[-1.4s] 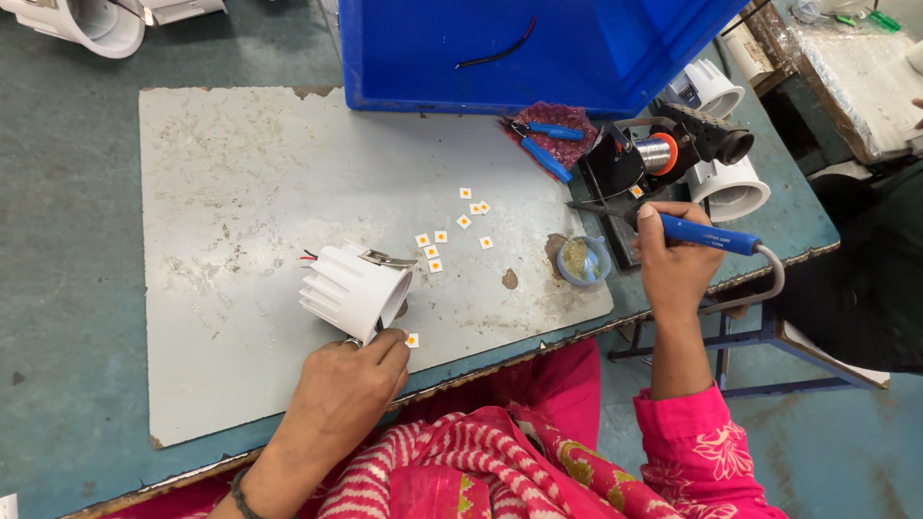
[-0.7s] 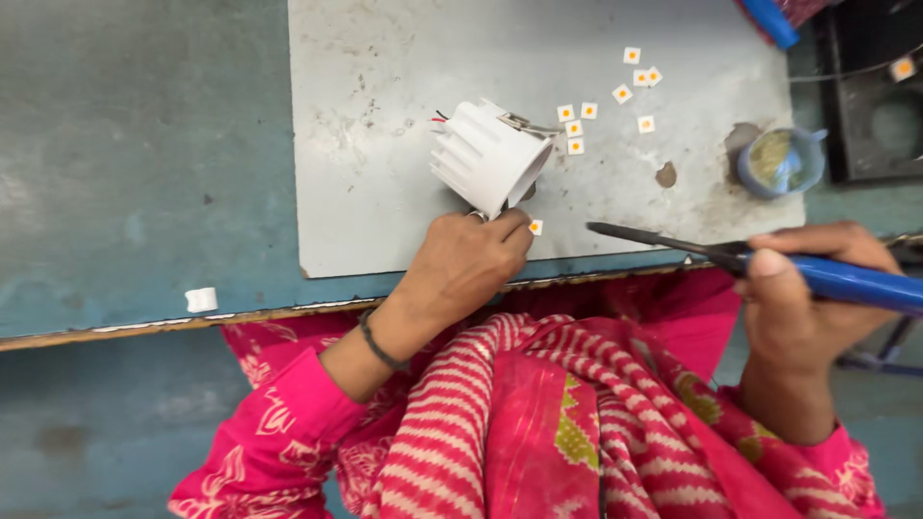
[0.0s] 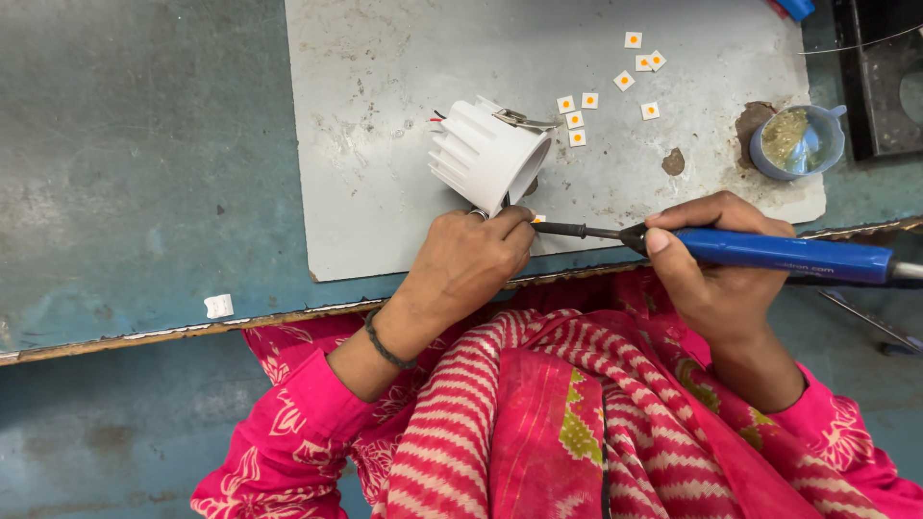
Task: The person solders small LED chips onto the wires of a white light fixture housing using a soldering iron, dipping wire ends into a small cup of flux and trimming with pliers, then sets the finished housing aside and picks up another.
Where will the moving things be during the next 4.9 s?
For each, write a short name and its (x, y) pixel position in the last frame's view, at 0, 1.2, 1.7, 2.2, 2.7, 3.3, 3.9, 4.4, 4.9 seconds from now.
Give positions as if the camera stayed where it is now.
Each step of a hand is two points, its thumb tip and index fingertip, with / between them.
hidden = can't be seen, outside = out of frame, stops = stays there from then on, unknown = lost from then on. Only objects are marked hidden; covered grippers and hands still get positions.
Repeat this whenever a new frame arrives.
blue-handled soldering iron: (699, 244) (686, 265) (720, 258) (646, 186) (599, 200) (611, 217) (561, 232) (628, 192) (631, 220)
white light fixture housing: (489, 156) (486, 163) (483, 164) (487, 163) (490, 162) (492, 151) (493, 157) (493, 196) (506, 194)
small white and yellow LED chip: (539, 219) (539, 219) (539, 219) (542, 229) (543, 251) (534, 258) (508, 273) (545, 243) (548, 255)
left hand: (519, 244)/(515, 239) (518, 248)/(513, 244) (520, 246)/(514, 242) (517, 247)/(521, 234) (509, 255)/(514, 237) (515, 246)/(515, 241) (483, 260)/(498, 247) (498, 291)/(521, 271) (513, 293)/(531, 272)
right hand: (656, 229)/(661, 228) (636, 245)/(644, 242) (679, 239)/(686, 240) (614, 223)/(633, 200) (555, 241)/(584, 230) (550, 260)/(585, 258) (522, 271)/(543, 275) (558, 242)/(603, 229) (564, 258)/(608, 251)

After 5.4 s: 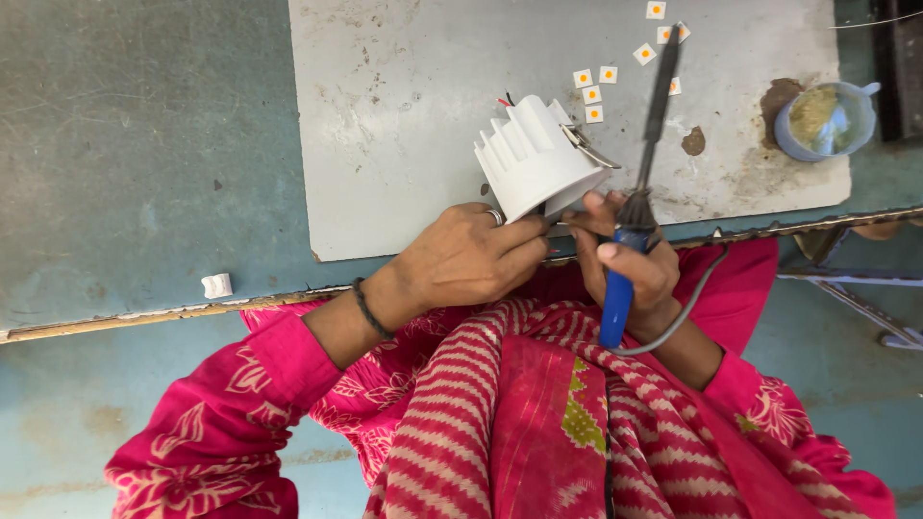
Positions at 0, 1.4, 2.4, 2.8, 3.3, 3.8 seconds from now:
blue-handled soldering iron: (636, 209) (631, 195) (764, 222) (774, 286) (716, 271) (706, 273)
white light fixture housing: (538, 159) (527, 153) (527, 153) (522, 152) stops
left hand: (527, 265)/(526, 249) (535, 259)/(523, 248) (533, 254)/(531, 237) (531, 249)/(524, 240) (524, 245)/(519, 240) (524, 245)/(522, 239)
right hand: (573, 233)/(610, 249) (564, 247)/(610, 226) (739, 255)/(768, 230) (776, 287)/(786, 277) (700, 255)/(707, 254) (677, 260)/(688, 259)

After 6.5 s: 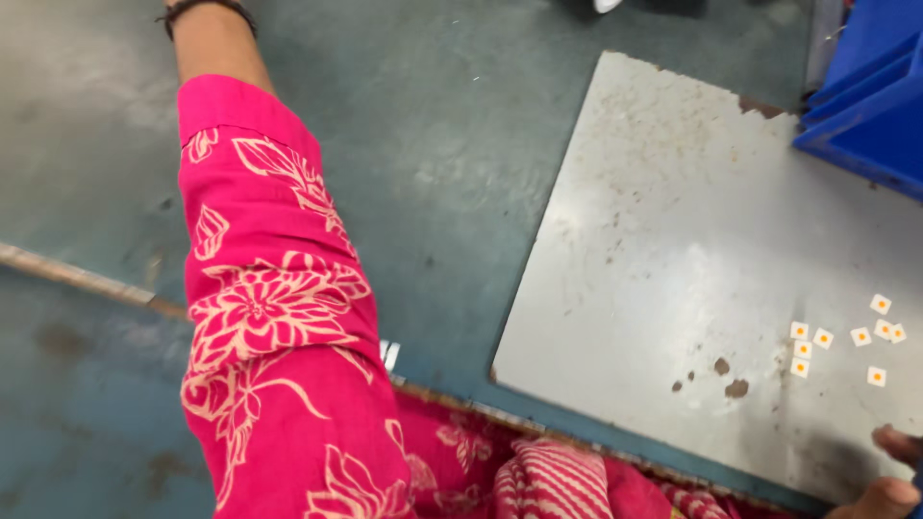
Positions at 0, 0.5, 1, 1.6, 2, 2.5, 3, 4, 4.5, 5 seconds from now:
blue-handled soldering iron: (916, 476) outside (889, 465) outside outside outside hidden hidden hidden hidden
white light fixture housing: hidden hidden (623, 34) (652, 332) (639, 340) (610, 391) (669, 423) (667, 340) (687, 344) (688, 341)
right hand: (869, 459)/(891, 446) (887, 493)/(921, 477) (835, 500)/(875, 478) outside unknown

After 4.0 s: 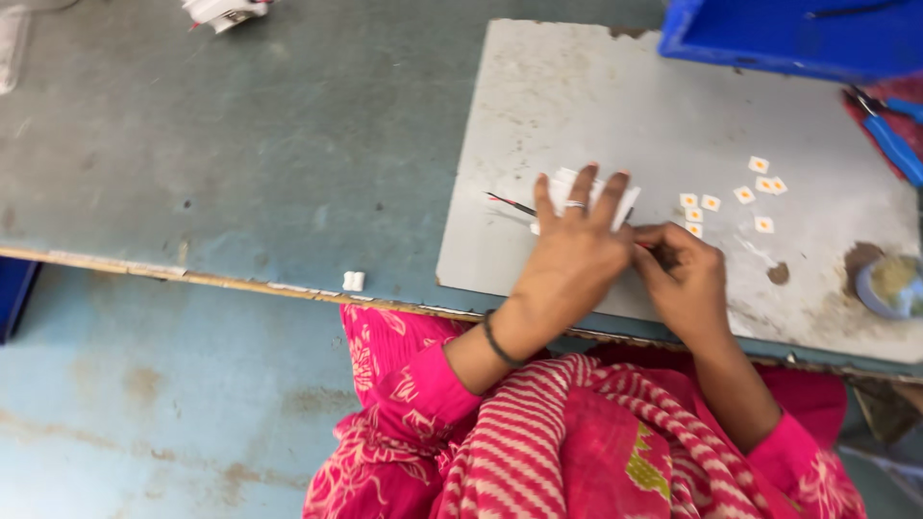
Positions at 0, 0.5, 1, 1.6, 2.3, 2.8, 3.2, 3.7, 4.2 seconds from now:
white light fixture housing: (584, 205) (596, 201) (599, 200) (605, 195) (616, 186) (591, 187) (586, 193) (605, 181) (607, 176)
left hand: (608, 248)/(612, 230) (627, 246)/(616, 231) (633, 250)/(614, 233) (628, 251)/(605, 247) (641, 237)/(621, 229) (609, 246)/(602, 248) (616, 250)/(602, 251) (628, 236)/(617, 230) (629, 232)/(615, 231)
right hand: (633, 248)/(632, 241) (658, 255)/(658, 252) (660, 254)/(661, 252) (658, 258)/(658, 256) (699, 249)/(698, 249) (672, 269)/(678, 252) (662, 260)/(664, 251) (694, 247)/(698, 241) (697, 242)/(704, 234)

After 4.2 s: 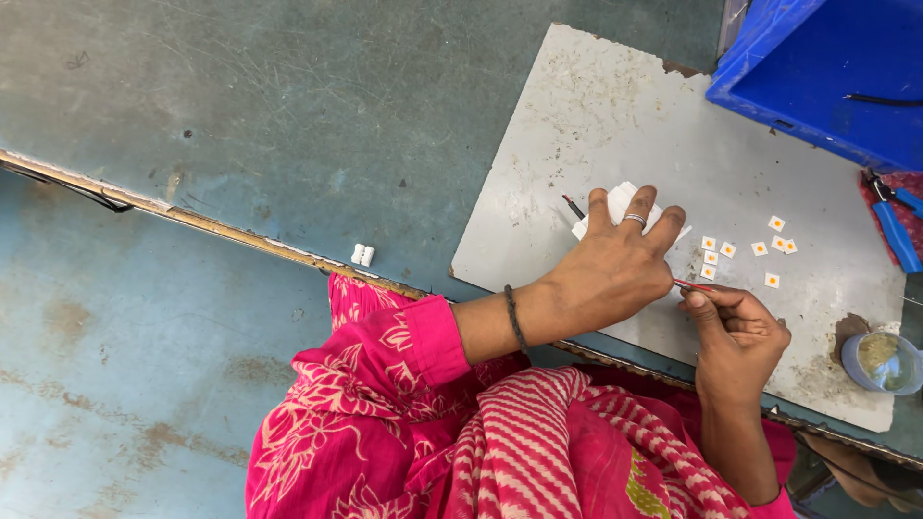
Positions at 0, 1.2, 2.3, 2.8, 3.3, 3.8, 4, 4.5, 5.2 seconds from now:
white light fixture housing: (627, 216) (601, 234) (596, 246) (600, 247) (601, 248) (592, 249) (594, 267) (602, 282) (606, 282)
blue-handled cutting pliers: (894, 211) (894, 211) hidden hidden (817, 224) outside (734, 414) (691, 397) (763, 417)
left hand: (637, 274)/(624, 270) (619, 300)/(616, 298) (632, 314)/(636, 311) (638, 314)/(639, 311) (633, 322)/(634, 317) (634, 325)/(635, 320) (636, 345)/(633, 341) (654, 370)/(649, 370) (656, 367)/(654, 365)
right hand: (692, 295)/(699, 288) (746, 290)/(762, 274) unknown

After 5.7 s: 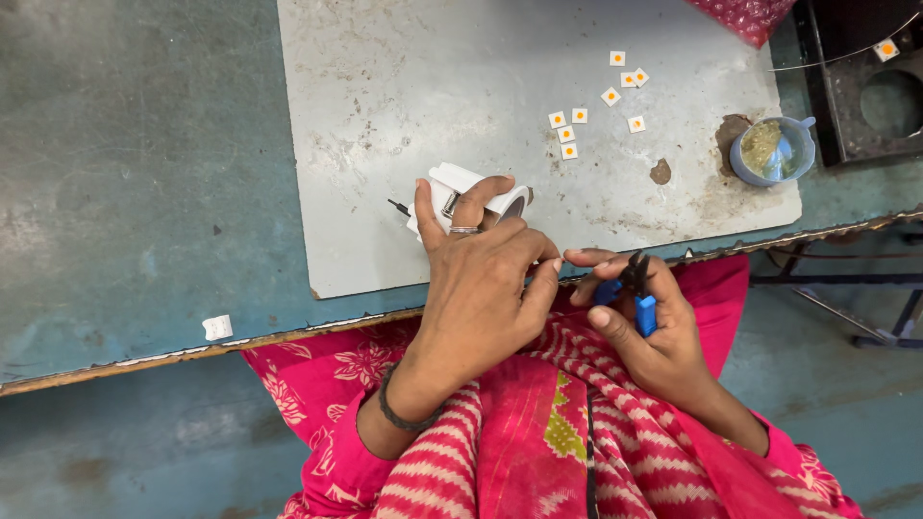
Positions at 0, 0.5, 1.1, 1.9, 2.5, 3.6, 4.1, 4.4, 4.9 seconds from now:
blue-handled cutting pliers: (635, 288) (584, 299) (581, 297) (582, 300) (562, 315) hidden outside stops
left hand: (552, 263)/(549, 263) (549, 265)/(544, 267) (548, 270)/(545, 270) (546, 274)/(544, 274) (537, 287)/(534, 291) (525, 281)/(517, 276) (520, 262)/(518, 252) (519, 269)/(515, 260) (532, 265)/(527, 261)
right hand: (593, 313)/(602, 275) (582, 324)/(556, 292) (573, 329)/(557, 302) (570, 332)/(558, 304) (568, 332)/(536, 320) unknown

